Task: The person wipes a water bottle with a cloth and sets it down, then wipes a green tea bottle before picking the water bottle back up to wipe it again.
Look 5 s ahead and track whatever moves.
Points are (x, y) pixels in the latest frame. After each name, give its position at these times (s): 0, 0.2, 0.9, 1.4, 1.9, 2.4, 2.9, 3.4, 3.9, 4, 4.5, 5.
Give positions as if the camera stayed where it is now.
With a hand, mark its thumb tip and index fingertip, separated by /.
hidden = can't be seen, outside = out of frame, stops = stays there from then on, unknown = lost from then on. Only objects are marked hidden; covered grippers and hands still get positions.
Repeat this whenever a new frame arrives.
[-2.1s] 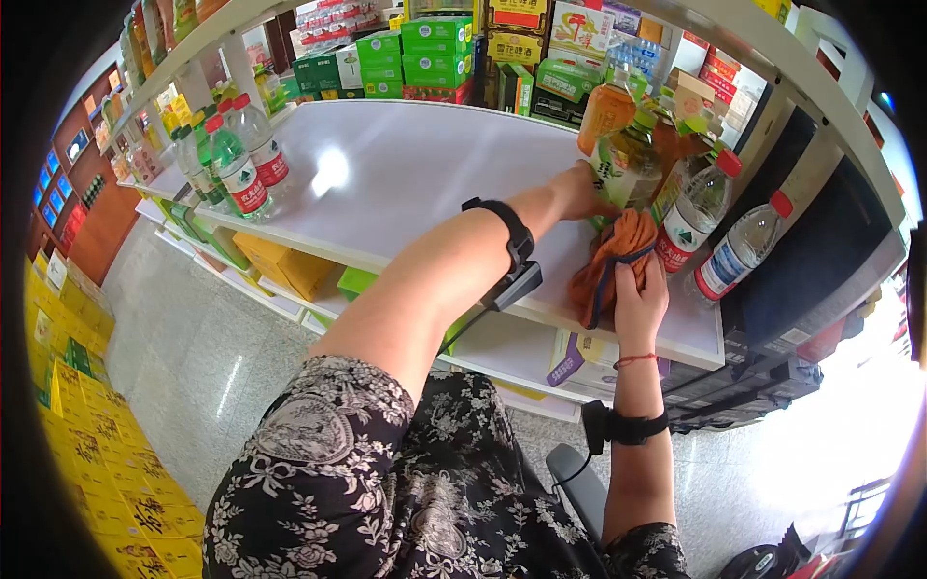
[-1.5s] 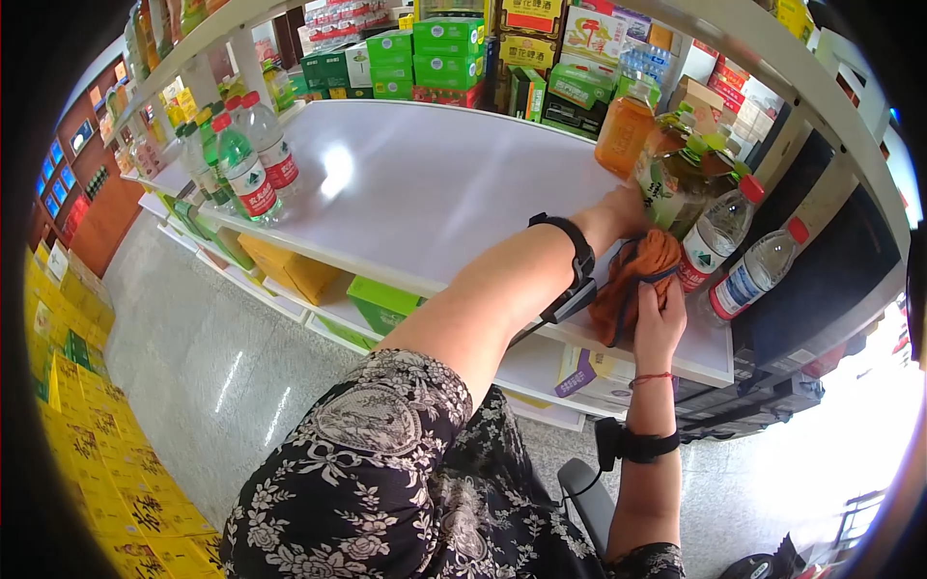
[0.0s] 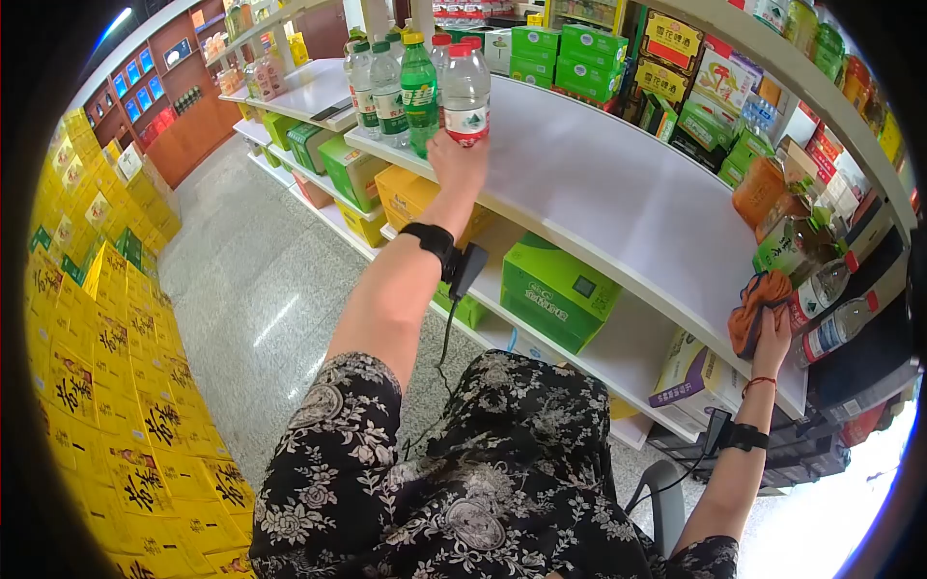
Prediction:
orange cloth with dark trim: (758, 308) (759, 307) (757, 306) (703, 170) (685, 227) (675, 232) (707, 188) (667, 254) (712, 176) (694, 197) (686, 230) (689, 224)
clear water bottle with red cap: (465, 103) (535, 120) (674, 188) (663, 186) (665, 185) (670, 187) (671, 194) (671, 195) (668, 199) (666, 192) (676, 191) (676, 193)
left hand: (487, 140)/(453, 134) (552, 163)/(531, 157) (664, 236)/(644, 197) (663, 241)/(646, 196) (660, 236)/(645, 194) (654, 233)/(655, 195) (661, 241)/(652, 197) (653, 236)/(657, 203) (662, 249)/(655, 209) (657, 246)/(646, 208) stops
right hand: (768, 308)/(775, 295) (768, 308)/(774, 294) (766, 300)/(768, 293) (713, 168)/(711, 164) (701, 207)/(694, 204) (690, 212)/(692, 205) (720, 176)/(718, 179) (682, 234)/(683, 225) (721, 169)/(730, 160) (701, 190)/(713, 179) (700, 210)/(701, 208) (696, 212)/(706, 203)

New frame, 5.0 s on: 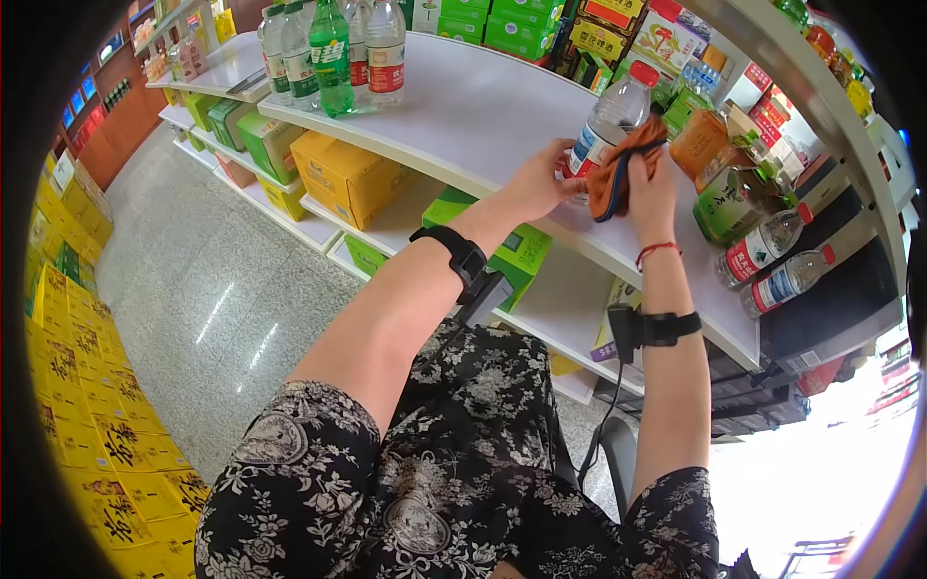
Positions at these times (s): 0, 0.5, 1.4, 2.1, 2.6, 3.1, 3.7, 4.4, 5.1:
orange cloth with dark trim: (623, 168) (656, 123) (655, 128) (635, 159) (609, 196) (638, 188) (631, 200) (584, 84) (571, 140)
clear water bottle with red cap: (607, 130) (607, 135) (606, 134) (612, 131) (615, 135) (635, 138) (635, 138) (612, 141) (618, 136)
left hand: (590, 187)/(573, 147) (595, 189)/(574, 153) (594, 192)/(583, 149) (595, 190)/(588, 156) (585, 186)/(572, 153) (591, 175)/(566, 133) (644, 228)/(622, 177) (610, 117)/(578, 69) (590, 162)/(577, 134)
right hand: (630, 155)/(642, 147) (663, 116)/(667, 114) (661, 123)/(664, 123) (651, 143)/(656, 138) (618, 180)/(625, 174) (642, 193)/(670, 177) (629, 238)/(640, 184) (601, 187)/(636, 156) (592, 191)/(620, 154)

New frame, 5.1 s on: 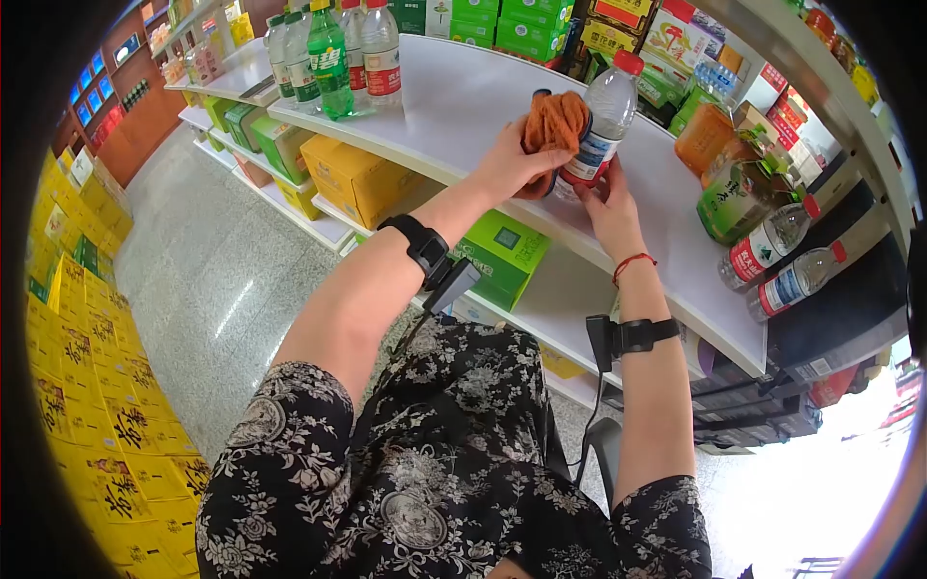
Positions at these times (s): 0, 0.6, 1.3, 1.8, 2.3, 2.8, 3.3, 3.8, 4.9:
orange cloth with dark trim: (553, 133) (560, 136) (587, 94) (576, 95) (556, 147) (600, 82) (562, 151) (587, 73) (554, 149)
clear water bottle with red cap: (600, 127) (601, 127) (598, 135) (598, 132) (601, 126) (598, 138) (602, 127) (597, 134) (628, 139)
left hand: (570, 154)/(562, 128) (571, 165)/(556, 126) (594, 128)/(575, 90) (591, 123)/(584, 100) (567, 171)/(561, 142) (604, 121)/(584, 78) (563, 180)/(556, 138) (588, 101)/(581, 75) (548, 175)/(546, 137)
right hand: (579, 186)/(609, 148) (579, 187)/(608, 149) (579, 187)/(609, 148) (578, 187)/(609, 150) (578, 188)/(610, 150) (576, 187)/(610, 150) (578, 190)/(611, 149) (577, 188)/(610, 152) (588, 188)/(620, 179)

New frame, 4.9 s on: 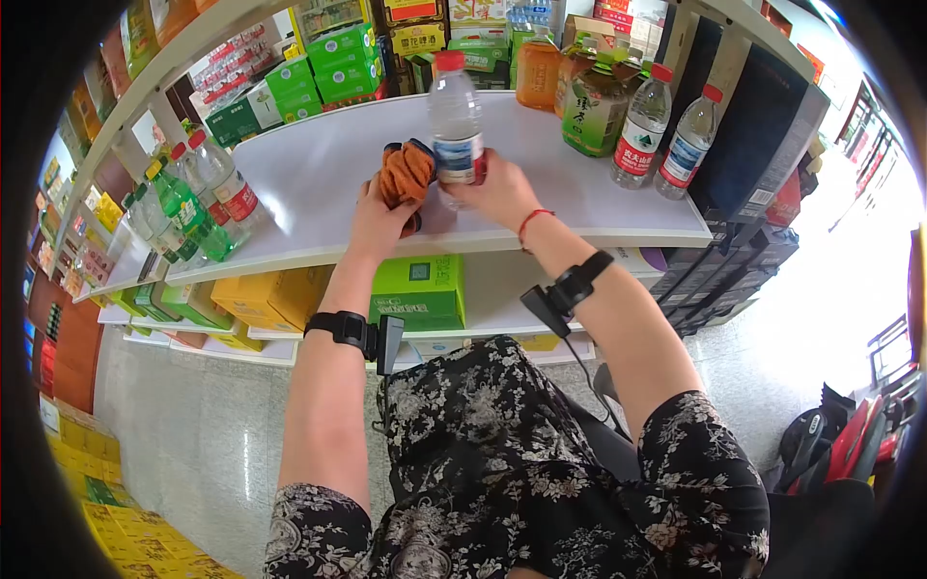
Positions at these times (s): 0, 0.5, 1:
clear water bottle with red cap: (456, 130) (667, 151) (689, 157)
right hand: (450, 193)/(476, 165) (636, 189)/(659, 183) (661, 193)/(683, 194)

